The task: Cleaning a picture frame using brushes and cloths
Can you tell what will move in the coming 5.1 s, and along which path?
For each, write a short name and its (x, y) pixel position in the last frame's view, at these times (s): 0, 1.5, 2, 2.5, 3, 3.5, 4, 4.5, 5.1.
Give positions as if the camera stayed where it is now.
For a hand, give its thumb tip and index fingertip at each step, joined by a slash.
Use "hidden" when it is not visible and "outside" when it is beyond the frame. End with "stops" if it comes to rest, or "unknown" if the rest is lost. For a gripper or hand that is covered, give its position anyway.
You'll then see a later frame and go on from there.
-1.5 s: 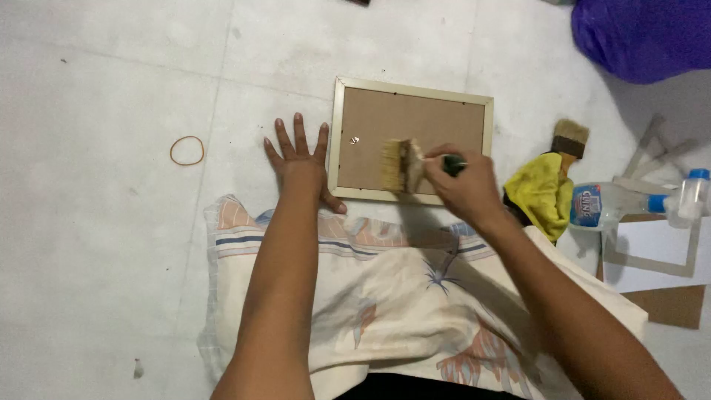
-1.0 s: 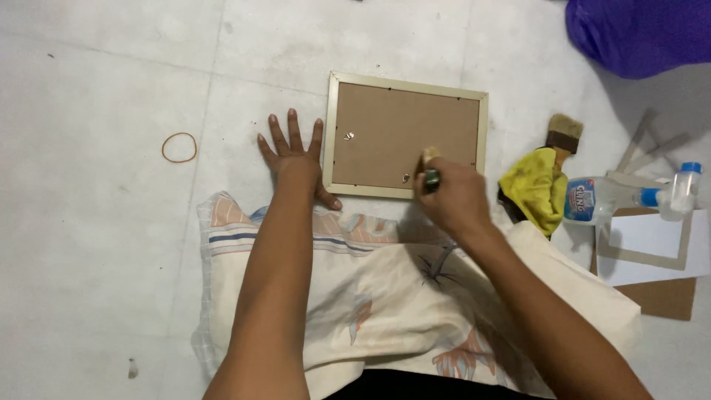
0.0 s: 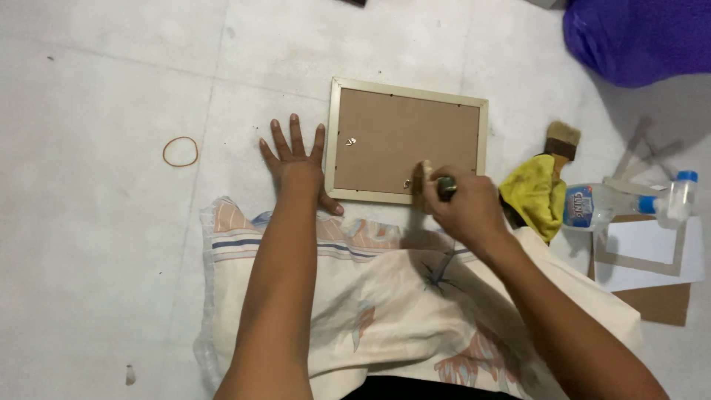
lime green picture frame with brown backing: (407, 143) (407, 143) (407, 143) (407, 143) (407, 143) (427, 141) (406, 140) (410, 144) (431, 116)
wide paintbrush with green-tipped handle: (430, 186) (512, 148) (410, 182) (521, 124) (531, 138) (550, 124) stops
left hand: (344, 214)/(318, 127) (343, 216)/(322, 126) (344, 210)/(321, 124) (348, 209)/(323, 123) (344, 210)/(323, 123) (392, 127)/(359, 78) (356, 129)/(333, 119) (342, 113)/(322, 118) (364, 97)/(346, 91)
right hand: (427, 186)/(431, 180) (536, 135)/(528, 139) (399, 189)/(407, 186) (545, 138)/(543, 120) (517, 180)/(512, 167) (525, 155)/(517, 146) (486, 163)/(488, 158) (487, 158)/(485, 162) (527, 137)/(529, 127)

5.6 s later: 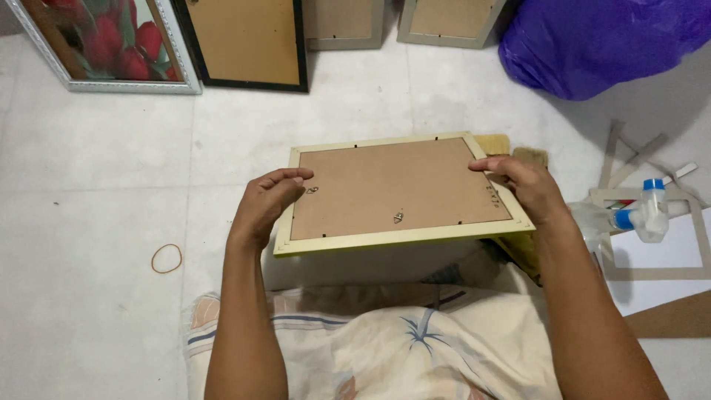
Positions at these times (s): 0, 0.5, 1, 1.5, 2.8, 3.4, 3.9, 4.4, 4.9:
lime green picture frame with brown backing: (393, 189) (438, 193) (401, 202) (386, 201) (356, 189) (355, 186) (368, 187) (383, 201) (390, 208)
yellow and black cleaning cloth: (520, 247) (520, 247) (520, 247) (520, 247) (542, 206) (306, 255) (368, 198) (433, 172) (432, 159)
left hand: (298, 186)/(306, 173) (288, 223)/(331, 191) (331, 190)/(323, 209) (294, 167)/(314, 173) (298, 201)/(299, 168) (304, 197)/(300, 172) (311, 201)/(306, 173) (321, 213)/(324, 178) (323, 225)/(329, 186)
right hand: (494, 171)/(477, 161) (534, 154)/(516, 163) (517, 138)/(493, 175) (476, 166)/(476, 187) (569, 164)/(576, 163) (320, 256)/(314, 224) (360, 198)/(362, 172) (426, 157)/(434, 126) (435, 147)/(434, 108)

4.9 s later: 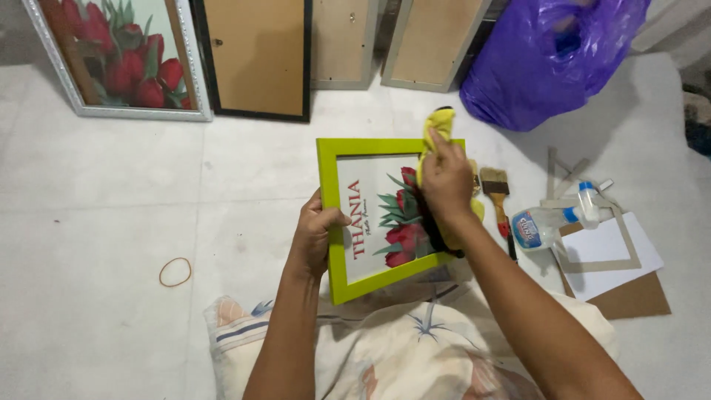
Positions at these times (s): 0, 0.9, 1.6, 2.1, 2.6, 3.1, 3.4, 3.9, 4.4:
lime green picture frame with brown backing: (393, 213) (369, 198) (374, 205) (388, 199) (404, 184) (407, 188) (413, 165) (385, 192) (381, 209)
yellow and black cleaning cloth: (440, 161) (450, 201) (486, 208) (529, 140) stops
left hand: (346, 223)/(348, 192) (321, 209)/(318, 186) (328, 207)/(323, 184) (298, 206)/(305, 189) (302, 179)/(300, 175) (298, 174)/(317, 162) (276, 174)/(321, 168) (316, 200)/(307, 215) (317, 217)/(301, 231)
right hand: (429, 161)/(427, 130) (438, 205)/(436, 182) (476, 204)/(470, 196) (466, 176)/(456, 178) (461, 170)/(456, 169) (466, 187)/(452, 170) (482, 183)/(468, 188) (440, 199)/(445, 209) (431, 220)/(435, 224)

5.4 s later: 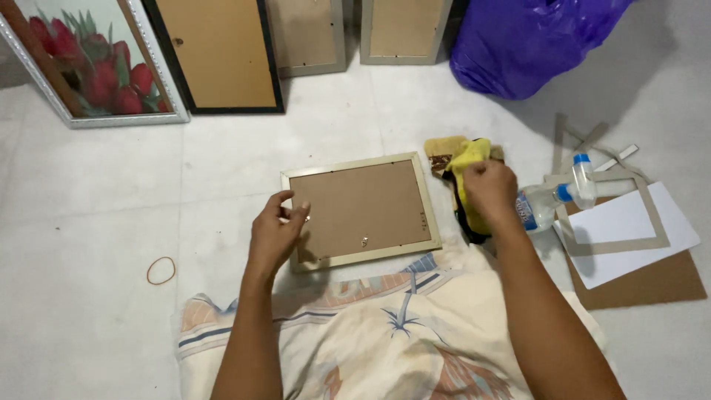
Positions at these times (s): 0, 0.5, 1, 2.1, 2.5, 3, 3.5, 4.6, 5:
yellow and black cleaning cloth: (471, 180) (339, 197) (324, 176) (350, 169) (338, 172) (345, 193) (357, 220) (369, 252) (290, 257)
left hand: (308, 207)/(291, 197) (369, 215)/(371, 210) (339, 187)/(330, 195) (313, 186)/(315, 184) (314, 198)/(310, 164) (319, 196)/(312, 204) (364, 233)/(352, 187) (313, 249)/(262, 208) (312, 255)/(265, 212)
right hand: (473, 168)/(473, 179) (406, 199)/(402, 195) (406, 189)/(394, 199) (453, 160)/(452, 157) (425, 214)/(421, 179) (423, 181)/(427, 190) (397, 229)/(389, 219) (416, 250)/(412, 239) (345, 244)/(329, 234)

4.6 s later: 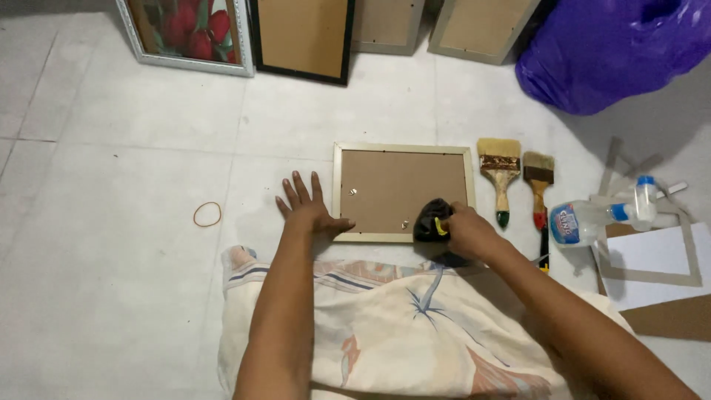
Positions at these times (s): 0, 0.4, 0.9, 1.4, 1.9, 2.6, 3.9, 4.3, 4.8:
yellow and black cleaning cloth: (434, 226) (367, 219) (347, 173) (459, 168) (474, 191) (473, 216) (429, 231) (487, 192) (463, 174)
right hand: (451, 243)/(447, 232) (383, 225)/(368, 212) (361, 185)/(349, 163) (469, 182)/(472, 175) (485, 212)/(489, 210) (475, 214)/(478, 215) (445, 234)/(442, 222) (495, 209)/(501, 195) (480, 182)/(471, 173)

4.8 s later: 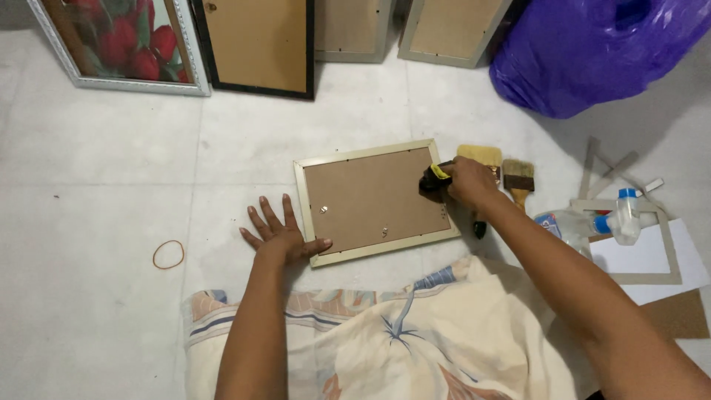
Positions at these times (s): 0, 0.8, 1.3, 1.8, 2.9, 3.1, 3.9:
wide paintbrush with green-tipped handle: (482, 167) (482, 167) (482, 167) (482, 167) (482, 167) (482, 167) (475, 181)
yellow and black cleaning cloth: (437, 178) (342, 217) (306, 236) (303, 182) (513, 144) stops
left hand: (329, 241)/(283, 197) (328, 240)/(281, 197) (308, 246)/(283, 199) (332, 241)/(282, 200) stops
right hand: (454, 186)/(445, 176) (369, 225)/(351, 208) (333, 239)/(334, 228) (327, 180)/(319, 175) (476, 188)/(497, 180) (459, 210)/(463, 207) (446, 217)/(456, 222)

